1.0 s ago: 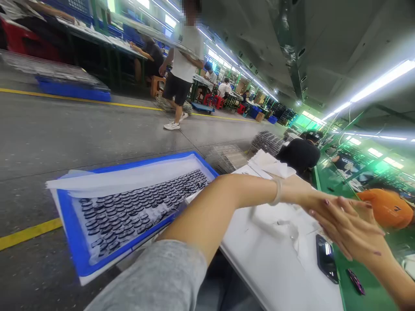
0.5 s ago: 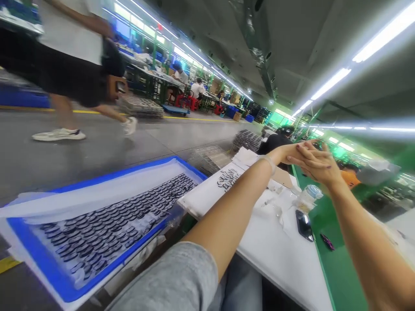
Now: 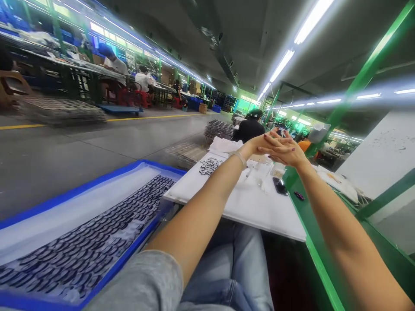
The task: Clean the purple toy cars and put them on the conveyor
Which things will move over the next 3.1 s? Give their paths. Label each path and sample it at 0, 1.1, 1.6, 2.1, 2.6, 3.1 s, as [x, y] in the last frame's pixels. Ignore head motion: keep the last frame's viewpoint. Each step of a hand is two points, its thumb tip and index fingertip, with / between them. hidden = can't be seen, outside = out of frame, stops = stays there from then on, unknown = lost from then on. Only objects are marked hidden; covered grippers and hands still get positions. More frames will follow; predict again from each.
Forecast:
purple toy car: [299, 196] [299, 196] [299, 196] [299, 196] [306, 207] [247, 197]
left hand: [276, 152]/[286, 150] [232, 161]/[261, 131] unknown
right hand: [270, 153]/[258, 149] [281, 141]/[293, 132] unknown

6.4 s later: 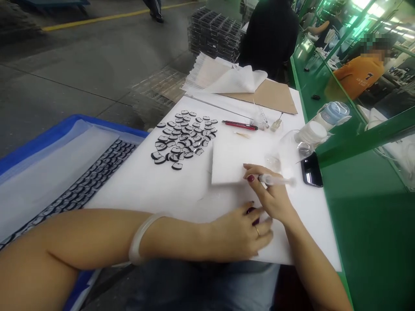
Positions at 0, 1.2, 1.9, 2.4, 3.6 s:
purple toy car: [252, 213] [256, 231] [255, 224] [253, 230] [254, 226]
clear plastic syringe: [274, 181] [315, 209] [341, 193] [314, 217] [313, 225]
left hand: [259, 255]/[270, 232] [260, 239]/[259, 211] [259, 230]/[258, 202] [251, 240]/[250, 220] [257, 238]/[253, 218]
right hand: [249, 175]/[245, 182] [290, 194]/[286, 211] [332, 173]/[313, 201] [318, 224]/[302, 222] [344, 226]/[296, 234]

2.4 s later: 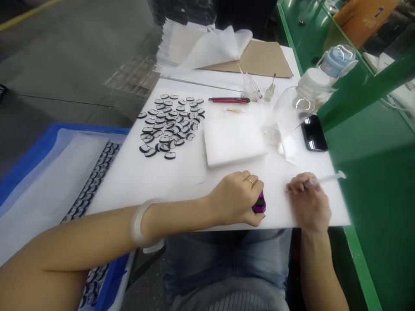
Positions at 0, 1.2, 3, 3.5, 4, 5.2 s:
clear plastic syringe: [321, 180] [321, 188] hidden [252, 135] stops
left hand: [259, 212]/[256, 195] [264, 209]/[258, 192] [267, 216]/[255, 195] [262, 220]/[256, 193] [266, 215]/[257, 192] [267, 214]/[256, 193]
right hand: [326, 185]/[309, 187] [355, 181]/[303, 199] unknown

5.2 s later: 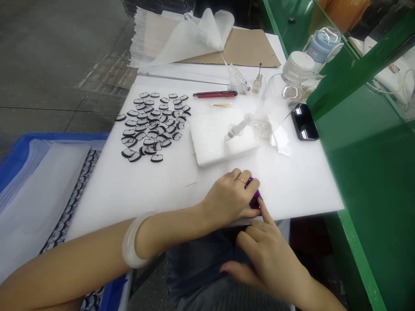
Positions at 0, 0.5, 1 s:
white wiping tissue: [280, 141] [280, 141] [288, 132]
left hand: [263, 207]/[251, 187] [257, 216]/[257, 182] [257, 216]/[255, 176]
right hand: [223, 272]/[248, 267] [299, 137]/[297, 145] [302, 120]/[299, 124]

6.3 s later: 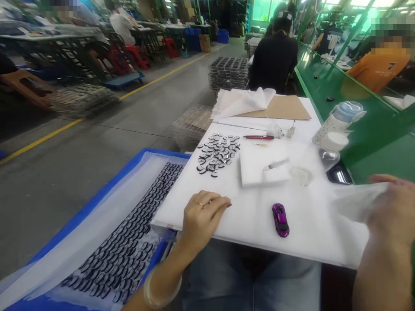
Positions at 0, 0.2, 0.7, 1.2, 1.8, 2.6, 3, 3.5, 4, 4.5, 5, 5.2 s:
white wiping tissue: [357, 202] [338, 212] [307, 234] [310, 236] [294, 237] [287, 227] [291, 231] [313, 235] [300, 230] [298, 227] [296, 225] [288, 226]
small black and white part: hidden hidden [244, 214] [275, 225] [280, 231] [280, 230] [282, 231] [274, 226] [285, 224] hidden hidden hidden
left hand: [228, 201]/[231, 203] [244, 217]/[248, 219] [248, 214]/[245, 214] [276, 223]/[278, 222] [281, 230]/[280, 225] [284, 230]/[281, 225] [285, 231]/[280, 224] [278, 231]/[278, 221] [286, 230]/[286, 221] [278, 223]/[281, 214] [281, 234]/[286, 209] [281, 230]/[283, 209]
right hand: [384, 190]/[378, 193] [345, 198]/[339, 212] [298, 230]/[295, 233] [307, 238]/[306, 241] [296, 239]/[292, 240] [293, 232]/[289, 230] [295, 238]/[289, 235] [312, 235]/[311, 232] [294, 224]/[292, 225] [290, 224]/[289, 224] [296, 227]/[293, 225] [287, 231]/[284, 227]

